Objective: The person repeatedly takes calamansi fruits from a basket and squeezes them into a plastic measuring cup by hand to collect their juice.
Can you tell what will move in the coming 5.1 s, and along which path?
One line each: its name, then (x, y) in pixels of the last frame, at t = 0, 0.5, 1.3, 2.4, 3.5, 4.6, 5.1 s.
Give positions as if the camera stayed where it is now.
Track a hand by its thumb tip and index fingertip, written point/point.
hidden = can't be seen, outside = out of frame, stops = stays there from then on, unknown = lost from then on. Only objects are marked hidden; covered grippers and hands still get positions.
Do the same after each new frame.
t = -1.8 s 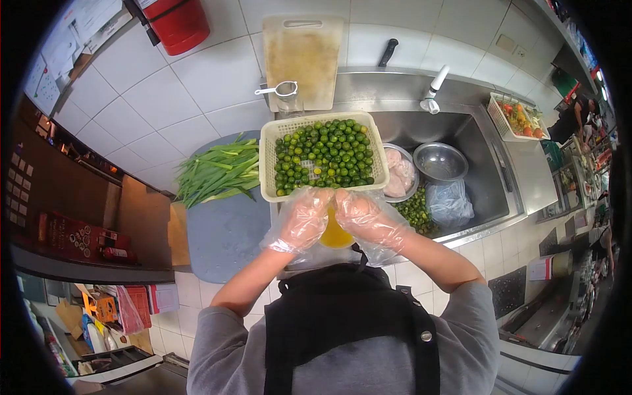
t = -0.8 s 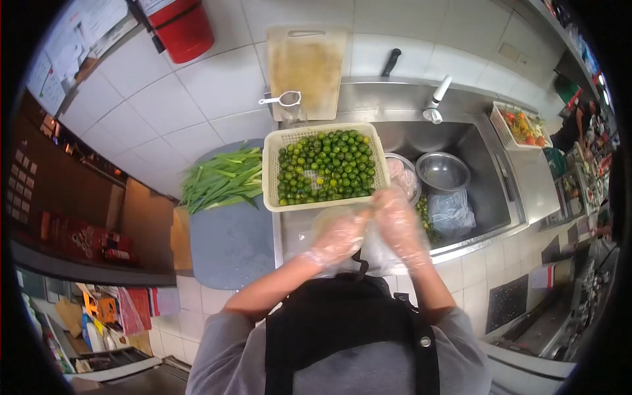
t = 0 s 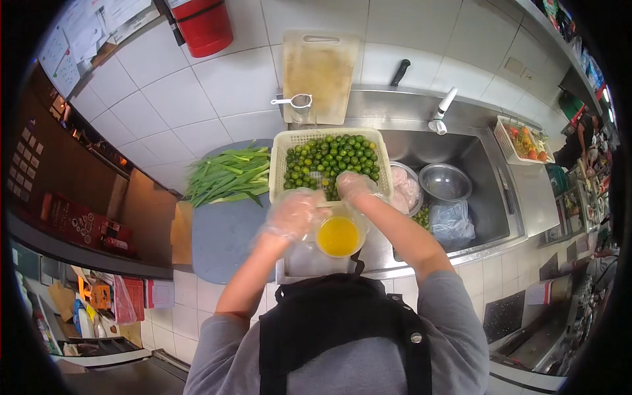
small green calamansi: hidden (345, 176) (325, 235) (338, 232) (335, 227) (332, 209) (340, 216)
left hand: (329, 212)/(323, 196) (304, 230)/(302, 223) (315, 243)/(317, 237) (333, 232)/(336, 229) (327, 229)/(330, 224) (322, 210)/(322, 207) (325, 217)/(328, 215)
right hand: (343, 182)/(344, 182) (350, 181)/(351, 176) (334, 236)/(330, 232) (337, 241)/(341, 239) (339, 234)/(343, 233) (334, 216)/(337, 210) (343, 218)/(340, 208)

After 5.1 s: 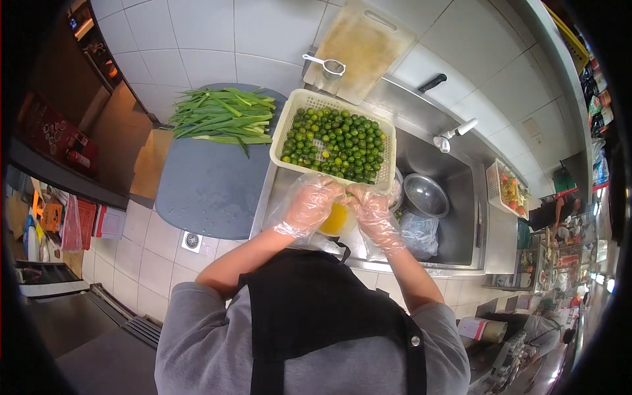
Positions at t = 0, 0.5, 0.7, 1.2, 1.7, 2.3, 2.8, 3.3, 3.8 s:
small green calamansi: (349, 195) (339, 198) (336, 198) (383, 209) hidden hidden hidden hidden hidden
left hand: (336, 192)/(340, 190) (330, 193)/(337, 191) (328, 195)/(333, 190) (364, 194)/(374, 188) (315, 147)/(316, 142) (346, 198)/(356, 190) (345, 198)/(356, 187) (341, 200)/(347, 189) (331, 198)/(336, 192)
right hand: (348, 198)/(348, 187) (345, 202)/(344, 195) (341, 203)/(340, 195) (390, 207)/(387, 196) (422, 216)/(427, 208) (351, 195)/(348, 193) (351, 193)/(349, 196) (345, 203)/(344, 197) (339, 201)/(341, 199)

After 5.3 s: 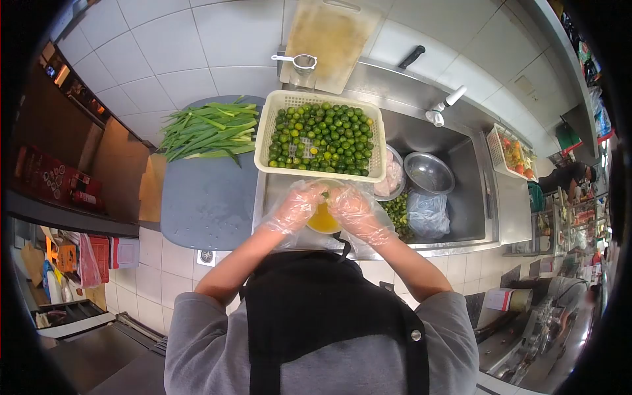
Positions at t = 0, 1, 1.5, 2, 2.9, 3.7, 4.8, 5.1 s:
small green calamansi: hidden hidden hidden hidden hidden (339, 184) (331, 195) (331, 200)
left hand: (321, 196)/(328, 186) (325, 196)/(328, 186) (326, 191)/(324, 184) (324, 189)/(324, 183) (297, 128)/(297, 127) (337, 188)/(343, 178) (326, 196)/(333, 188) (324, 200)/(331, 193)
right hand: (331, 201)/(331, 193) (333, 202)/(332, 198) (327, 194)/(327, 187) (325, 194)/(320, 188) (323, 199)/(329, 194) (358, 182)/(352, 177) (335, 198)/(334, 196) (337, 208)/(337, 201)

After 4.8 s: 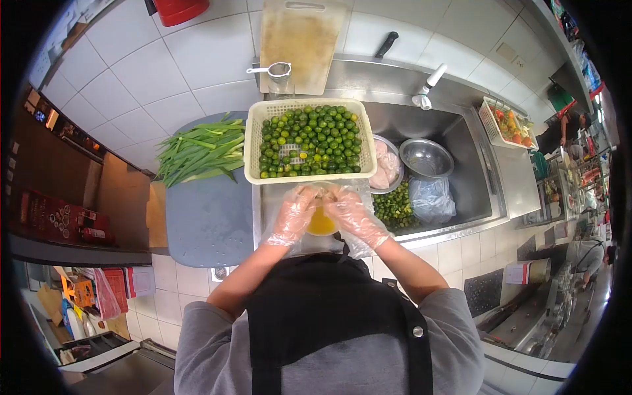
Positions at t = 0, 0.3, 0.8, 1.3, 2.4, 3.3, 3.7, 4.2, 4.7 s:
small green calamansi: hidden hidden hidden hidden hidden (321, 170) (322, 182) (322, 195) (321, 195)
left hand: (316, 199)/(321, 190) (315, 203)/(320, 195) (314, 209)/(317, 203) (312, 200)/(318, 195) (268, 153)/(274, 149) (319, 176)/(325, 162) (318, 197)/(320, 186) (315, 202)/(316, 189) (312, 201)/(318, 197)
right hand: (325, 199)/(325, 197) (328, 209)/(329, 202) (323, 214)/(322, 210) (322, 211)/(320, 203) (330, 199)/(328, 195) (356, 183)/(352, 179) (332, 188)/(326, 188) (324, 200)/(325, 192) (318, 205)/(323, 201)

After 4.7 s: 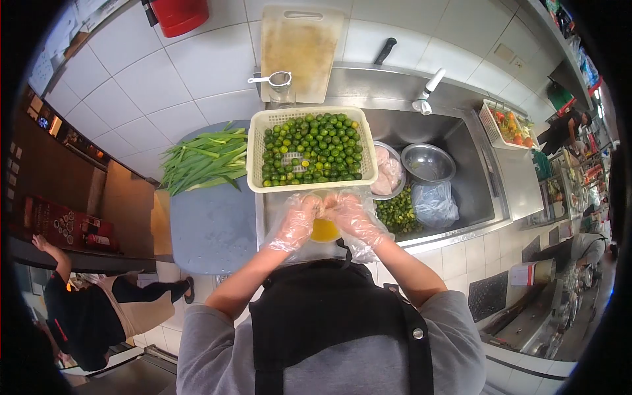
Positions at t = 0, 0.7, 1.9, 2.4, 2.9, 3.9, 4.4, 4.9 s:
small green calamansi: hidden hidden hidden (291, 158) (294, 170) (316, 205) (319, 212) (321, 202)
left hand: (314, 208)/(319, 205) (316, 204)/(313, 195) (292, 166)/(297, 158) (296, 164)/(294, 152) (301, 174)/(300, 163) (313, 211)/(312, 200) (317, 216)/(315, 208) (321, 207)/(318, 200)
right hand: (320, 212)/(325, 209) (325, 202)/(327, 199) (322, 209)/(323, 203) (322, 214)/(325, 209) (374, 197)/(371, 192) (323, 211)/(325, 201) (324, 213)/(328, 213) (328, 205)/(327, 200)

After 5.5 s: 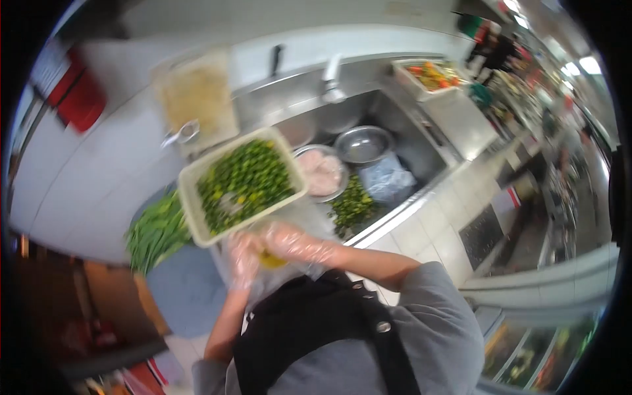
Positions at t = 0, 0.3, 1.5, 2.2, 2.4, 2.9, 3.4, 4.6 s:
small green calamansi: hidden hidden hidden hidden hidden (227, 204) (266, 232) (266, 245)
left hand: (257, 244)/(258, 245) (239, 237)/(239, 238) (245, 252)/(243, 252) (210, 226)/(209, 225) (215, 208)/(218, 206) (228, 209)/(225, 197) (263, 235)/(263, 232) (268, 249)/(267, 245)
right hand: (262, 242)/(263, 238) (275, 217)/(272, 217) (258, 243)/(260, 249) (259, 248)/(255, 246) (306, 208)/(293, 200) (365, 158)/(325, 164) (267, 237)/(260, 228) (276, 247)/(277, 243)

